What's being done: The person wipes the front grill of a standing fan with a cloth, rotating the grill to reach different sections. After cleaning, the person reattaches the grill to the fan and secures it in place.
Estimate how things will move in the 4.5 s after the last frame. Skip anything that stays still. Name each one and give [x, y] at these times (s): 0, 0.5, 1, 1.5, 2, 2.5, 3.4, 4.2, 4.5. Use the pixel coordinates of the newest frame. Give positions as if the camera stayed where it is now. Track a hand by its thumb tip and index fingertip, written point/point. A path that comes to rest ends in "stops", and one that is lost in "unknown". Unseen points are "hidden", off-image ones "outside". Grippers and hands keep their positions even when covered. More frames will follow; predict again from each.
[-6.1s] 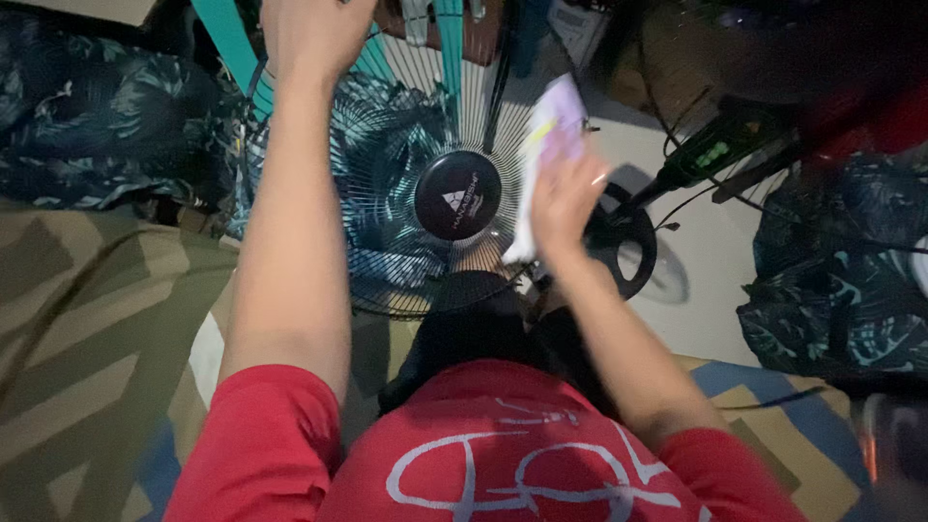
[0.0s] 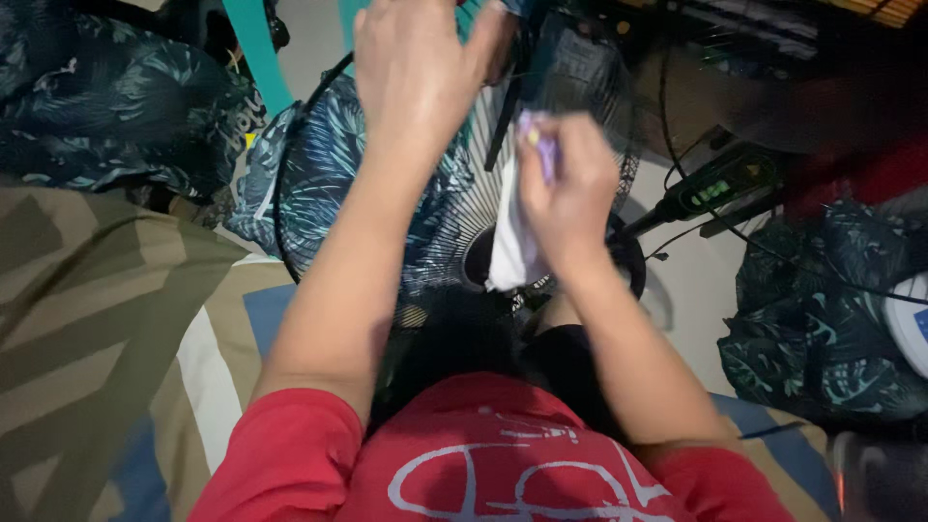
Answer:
black wire fan grill: [478, 218] [484, 216] [484, 213] [476, 214] [460, 203] [455, 204] [440, 214] [396, 160] [398, 118]
white and purple cloth: [516, 210] [518, 200] [520, 189] [522, 178] [502, 205] [494, 234] [520, 210] [504, 123] [546, 151]
left hand: [497, 10]/outside [488, 6]/outside [477, 8]/[466, 3] [482, 7]/[473, 7] outside outside [348, 2]/[350, 37] [112, 75]/[164, 116] outside/[61, 154]

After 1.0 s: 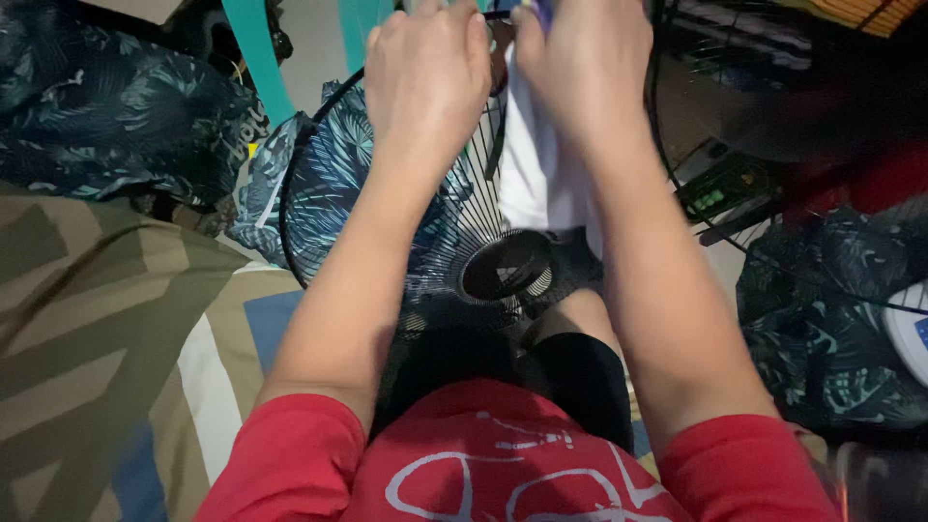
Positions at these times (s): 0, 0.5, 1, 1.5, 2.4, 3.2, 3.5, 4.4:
black wire fan grill: [486, 218] [478, 218] [461, 208] [457, 208] [442, 218] [399, 166] [401, 125] [408, 110]
white and purple cloth: [521, 193] [522, 183] [503, 209] [495, 238] [521, 214] [505, 129] [546, 156] [688, 186]
left hand: [477, 19]/[467, 14] [482, 18]/[474, 18] [448, 0]/[441, 3] [431, 1]/[427, 1] [353, 14]/[355, 47] [125, 86]/[175, 125] [2, 122]/[74, 162] [175, 148]/[214, 157]

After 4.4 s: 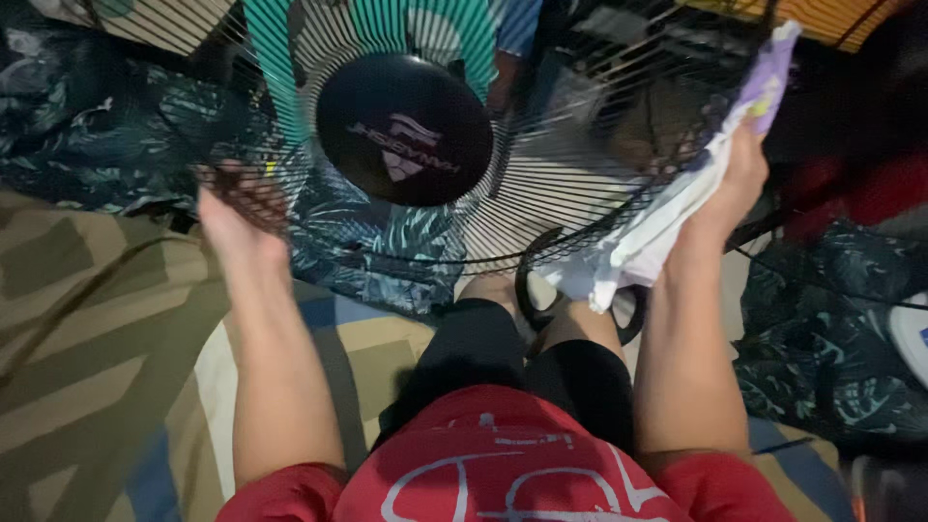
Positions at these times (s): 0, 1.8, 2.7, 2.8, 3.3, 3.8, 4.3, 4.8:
black wire fan grill: [413, 128] [481, 79] [418, 96] [467, 124] [429, 64] [440, 87] [401, 120] [384, 147]
white and purple cloth: [682, 196] [564, 116] [466, 152] [557, 103] [477, 141] [482, 160] [636, 208] [449, 284]
left hand: [195, 166]/[231, 173] [334, 210]/[372, 238] [319, 220]/[357, 235] [316, 223]/[353, 245] [315, 218]/[352, 245] [319, 220]/[354, 249] [345, 209]/[373, 223] [221, 177]/[315, 147]
right hand: [742, 127]/[710, 122] [564, 60]/outside [516, 108]/[493, 89] [611, 17]/outside [536, 79]/[534, 51] [522, 133]/[522, 95] [672, 164]/[675, 112] [471, 306]/[451, 269]

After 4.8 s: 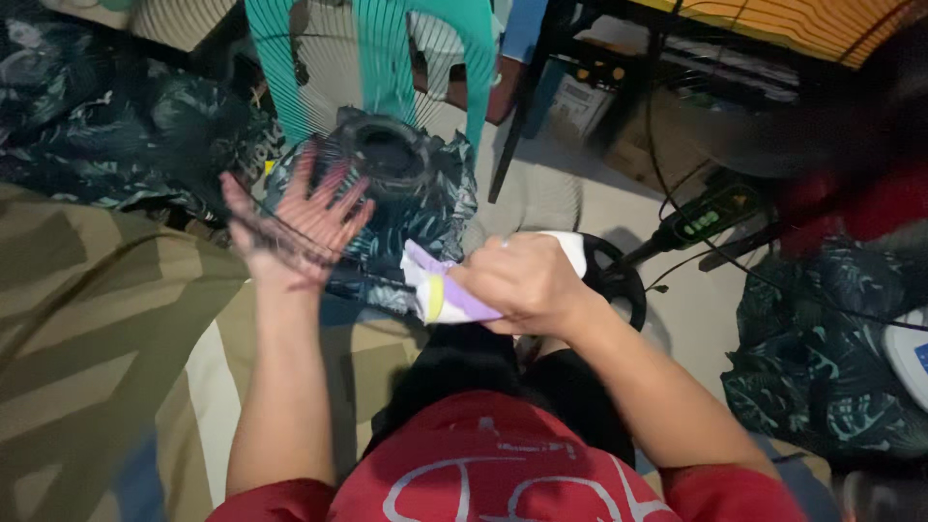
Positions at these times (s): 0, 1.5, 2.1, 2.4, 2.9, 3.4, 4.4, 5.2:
black wire fan grill: [389, 148] [419, 85] [424, 81] [413, 57] [415, 104] [431, 99] [442, 102] [422, 114]
white and purple cloth: [452, 287] [479, 191] [421, 201] [457, 206] [395, 233] [389, 220] [343, 106] [327, 64]
left hand: [224, 176]/[319, 147] [311, 259]/[284, 173] [317, 267]/[286, 176] [322, 262]/[295, 181] [321, 259]/[296, 181] [325, 263]/[299, 178] [354, 277]/[322, 197] [345, 287]/[313, 186]
right hand: [475, 310]/[455, 272] [415, 235]/[396, 211] [404, 227]/[405, 197] [430, 154]/[432, 104] [410, 255]/[409, 222] [400, 261]/[395, 196] [373, 166]/[361, 107] unknown

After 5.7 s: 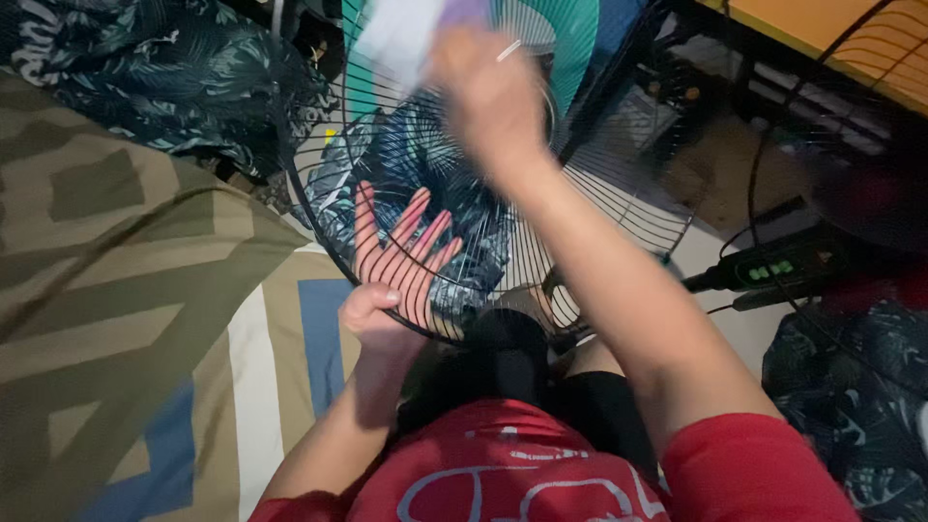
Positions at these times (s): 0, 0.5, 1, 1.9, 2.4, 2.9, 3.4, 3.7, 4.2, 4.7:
black wire fan grill: [471, 138] [482, 107] [486, 108] [491, 117] [507, 119] [516, 117] [512, 122] [520, 134] [488, 183] [476, 188]
white and purple cloth: [409, 32] [383, 245] [481, 194] [526, 269] [520, 266] [547, 208] [508, 196] [574, 170] [524, 106] [513, 130]
left hand: [390, 297]/[367, 187] [368, 277]/[352, 188] [373, 273]/[340, 171] [351, 276]/[323, 177] [362, 265]/[339, 171] [358, 271]/[342, 176] [364, 271]/[342, 178] [375, 278]/[355, 186] [400, 286]/[378, 188] [401, 284]/[381, 196]
right hand: [447, 86]/[435, 59] [415, 279]/[408, 235] [480, 239]/[482, 186] [539, 297]/[512, 279] [487, 315]/[479, 279] [515, 249]/[508, 218] [499, 244]/[500, 194] [575, 203]/[575, 162] [515, 162]/[500, 113] [489, 183]/[479, 154]

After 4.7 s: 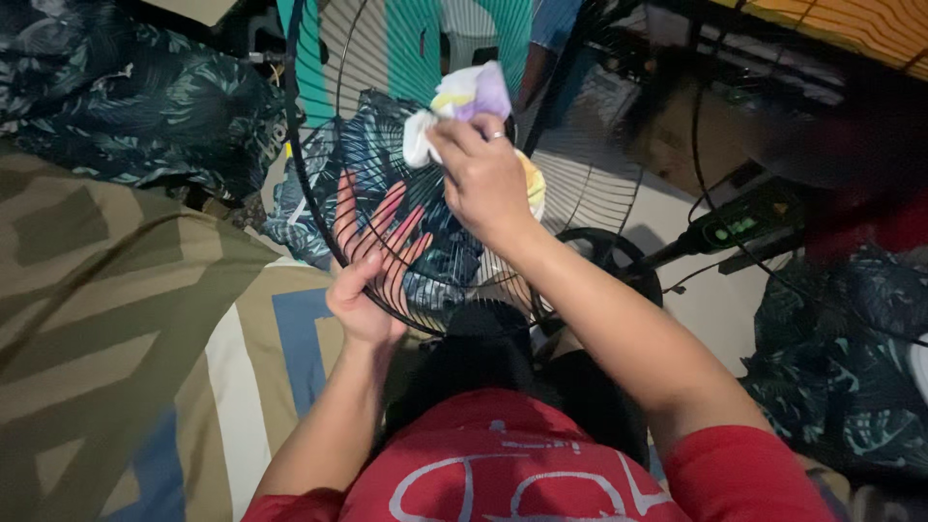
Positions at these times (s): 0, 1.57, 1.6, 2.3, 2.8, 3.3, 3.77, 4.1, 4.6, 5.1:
black wire fan grill: [435, 160] [467, 133] [470, 133] [434, 127] [399, 94] [444, 133] [436, 133] [447, 120] stops
white and purple cloth: [467, 104] [432, 15] [441, 11] [469, 115] [583, 149] [583, 149] [583, 149] [539, 198] [491, 52] [382, 226]
left hand: [373, 256]/[347, 180] [356, 289]/[327, 182] [357, 291]/[327, 180] [344, 273]/[307, 170] [307, 252]/[266, 189] [193, 217]/[261, 169] [245, 234]/[273, 166] [275, 242]/[276, 178] [284, 242]/[294, 181] [287, 246]/[288, 182]
right hand: [452, 158]/[437, 130] [460, 26]/outside [469, 21]/outside [480, 147]/[490, 109] [565, 197]/[599, 169] [620, 195]/[635, 130] [626, 175]/[635, 105] [549, 183]/[594, 122] [514, 40]/[538, 13] [396, 264]/[383, 221]

